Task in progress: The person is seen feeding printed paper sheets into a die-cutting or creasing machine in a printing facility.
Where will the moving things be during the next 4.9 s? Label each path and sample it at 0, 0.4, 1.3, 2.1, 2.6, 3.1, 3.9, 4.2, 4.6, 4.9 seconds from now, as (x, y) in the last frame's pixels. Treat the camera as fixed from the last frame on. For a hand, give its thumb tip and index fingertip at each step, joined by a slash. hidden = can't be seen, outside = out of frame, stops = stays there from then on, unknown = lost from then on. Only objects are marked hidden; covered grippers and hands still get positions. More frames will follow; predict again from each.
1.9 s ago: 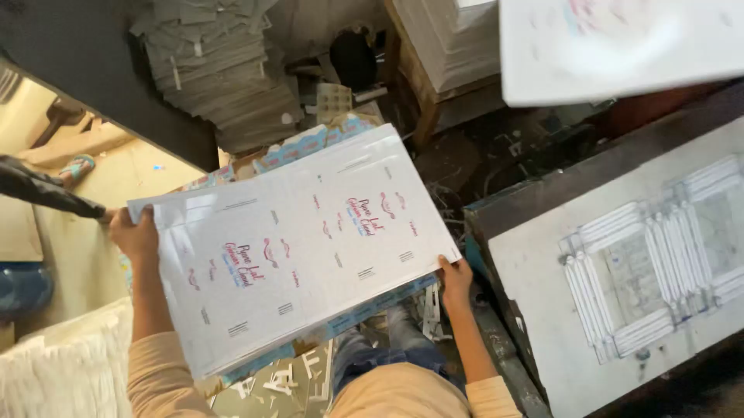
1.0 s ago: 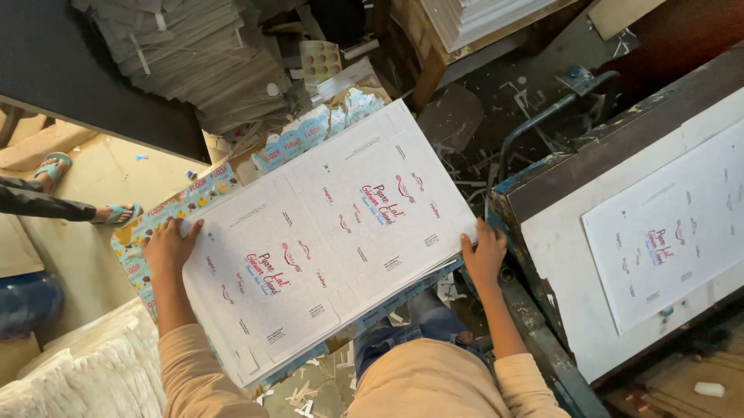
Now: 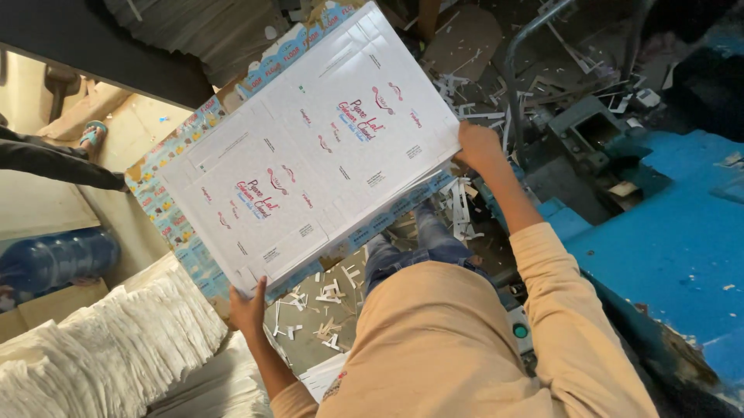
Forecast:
white printed paper sheet: (309, 157) (307, 157) (371, 172) hidden hidden hidden hidden hidden hidden hidden
white printed paper sheet: hidden hidden outside (295, 135) (269, 112) (296, 141) (327, 161) (363, 164) (511, 211) (511, 211)
left hand: (260, 277)/(232, 282) (302, 219)/(281, 210) (521, 82)/(516, 81) (162, 171)/(162, 177) (174, 174)/(159, 180) (236, 259)/(234, 272) (227, 276)/(224, 279) (287, 238)/(278, 233) (623, 404)/(693, 369) (697, 210)/(689, 169)
right hand: (456, 157)/(467, 131) (441, 166)/(459, 143) (542, 267)/(526, 260) (462, 130)/(471, 118) (455, 119)/(463, 107) (456, 115)/(462, 103) (480, 109)/(461, 116) (481, 136)/(467, 131) (496, 235)/(497, 227) (541, 273)/(549, 261)

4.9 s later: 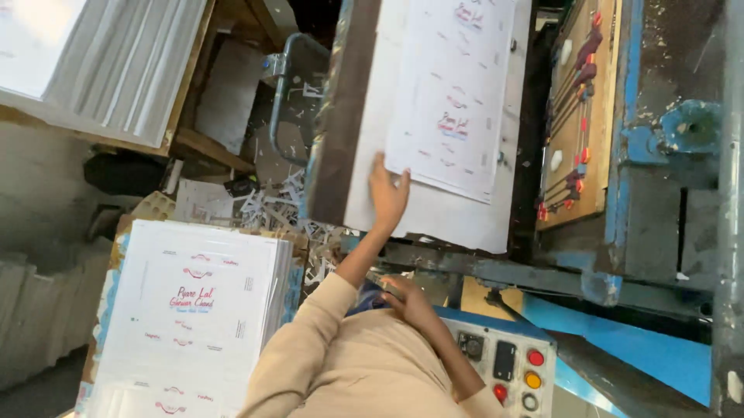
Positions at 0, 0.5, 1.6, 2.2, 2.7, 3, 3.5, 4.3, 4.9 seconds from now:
white printed paper sheet: (456, 72) (280, 189) (198, 353) (188, 355) (201, 343) (198, 343) (182, 358) (182, 358) hidden
white printed paper sheet: hidden hidden hidden (354, 95) hidden hidden hidden (398, 67) (147, 364)
left hand: (408, 172)/(379, 153) (149, 280)/(149, 307) outside outside outside outside (196, 406)/(173, 388) (316, 154)/(317, 155) outside
right hand: (384, 295)/(384, 279) (385, 231)/(371, 246) (252, 251)/(247, 237) (268, 254)/(255, 239) (279, 254)/(262, 235) (288, 251)/(265, 234) (310, 292)/(310, 267) (398, 270)/(395, 265) (300, 234)/(299, 225)

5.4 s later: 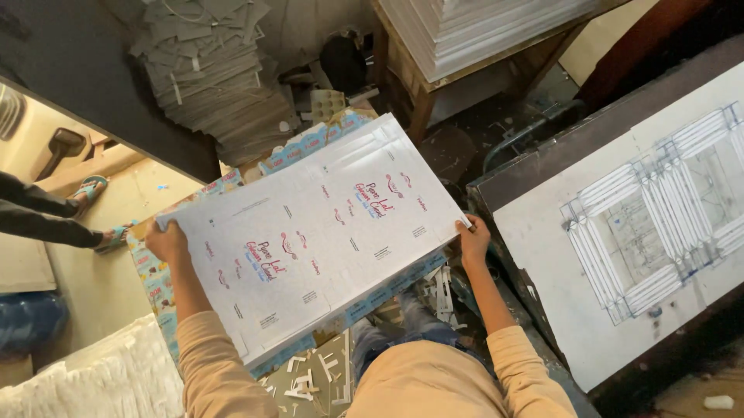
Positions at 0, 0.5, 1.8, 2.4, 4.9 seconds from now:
white printed paper sheet: (320, 230) (313, 233) (323, 227) (314, 216) (323, 226)
left hand: (171, 217)/(163, 219) (195, 248)/(165, 254) (222, 277)/(193, 291) (210, 262)/(185, 273) unknown
right hand: (458, 221)/(462, 215) (448, 226)/(459, 214) (454, 231)/(460, 214) (446, 233)/(448, 211) (453, 317)/(458, 301)

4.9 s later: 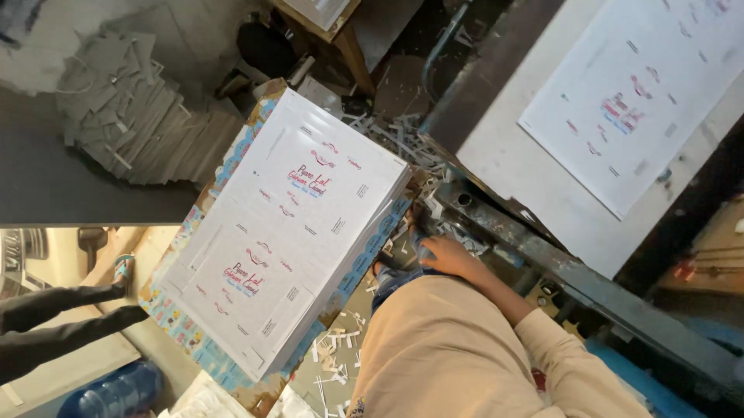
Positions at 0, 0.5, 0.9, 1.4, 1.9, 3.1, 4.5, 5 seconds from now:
white printed paper sheet: (657, 64) hidden hidden hidden (676, 82) (275, 243) (287, 235) (296, 235)
right hand: (421, 264)/(423, 246) (418, 261)/(420, 244) (419, 264)/(422, 246) (447, 252)/(455, 232) (512, 275)/(520, 262) (404, 188)/(407, 188) (412, 162)/(424, 143) (414, 192)/(417, 153)

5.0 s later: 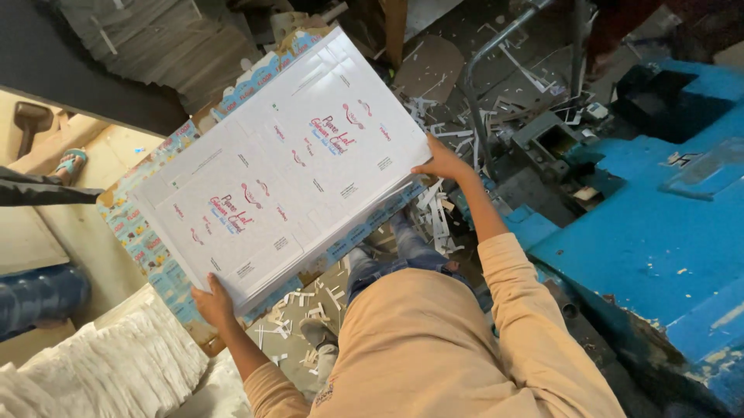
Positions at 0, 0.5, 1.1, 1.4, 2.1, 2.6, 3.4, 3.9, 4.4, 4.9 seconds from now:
white printed paper sheet: hidden hidden hidden (673, 102) (673, 102) (673, 102) hidden hidden hidden (734, 167)
left hand: (210, 273)/(197, 288) (234, 275)/(216, 295) (224, 276)/(208, 297) (226, 274)/(208, 294) (225, 277)/(206, 299) (224, 276)/(206, 297) (216, 293)/(190, 315) (502, 269)/(508, 258) outside (581, 168)/(564, 160)
right hand: (413, 167)/(427, 130) (435, 152)/(437, 133) (425, 154)/(424, 124) (430, 159)/(428, 131) (427, 157)/(430, 122) (407, 128)/(418, 112) (399, 132)/(414, 117) outside outside (633, 372)/(590, 366)

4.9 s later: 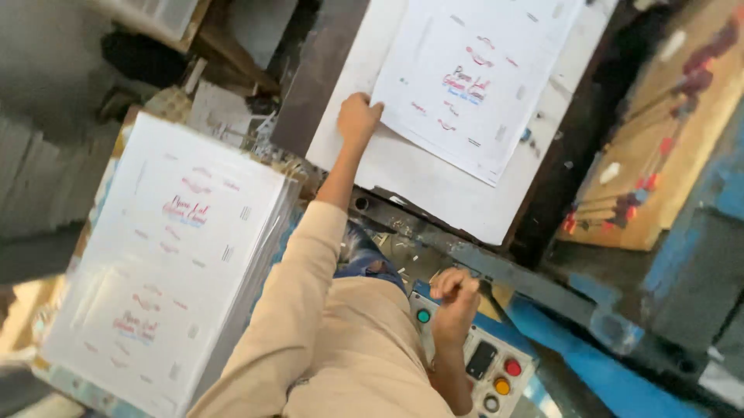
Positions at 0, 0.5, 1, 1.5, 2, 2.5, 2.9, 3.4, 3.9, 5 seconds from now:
white printed paper sheet: (486, 35) (263, 150) (149, 279) (158, 275) (147, 275) (159, 272) (168, 267) (168, 267) (168, 267) hidden
white printed paper sheet: hidden hidden hidden (441, 46) (441, 46) hidden hidden hidden (527, 27) (156, 276)
left hand: (386, 106)/(372, 106) (95, 190)/(88, 207) (12, 366)/(10, 380) (43, 362)/(21, 382) (213, 321)/(196, 317) (235, 295)/(228, 291) (282, 287)/(278, 280) (337, 287)/(344, 264) (429, 132)/(399, 100) outside
right hand: (474, 281)/(447, 293) (378, 198)/(362, 211) (254, 209)/(256, 203) (253, 215)/(268, 223) (270, 193)/(259, 164) (280, 191)/(275, 162) (372, 258)/(385, 242) (385, 270)/(400, 272) (391, 267)/(408, 269) (312, 196)/(313, 190)

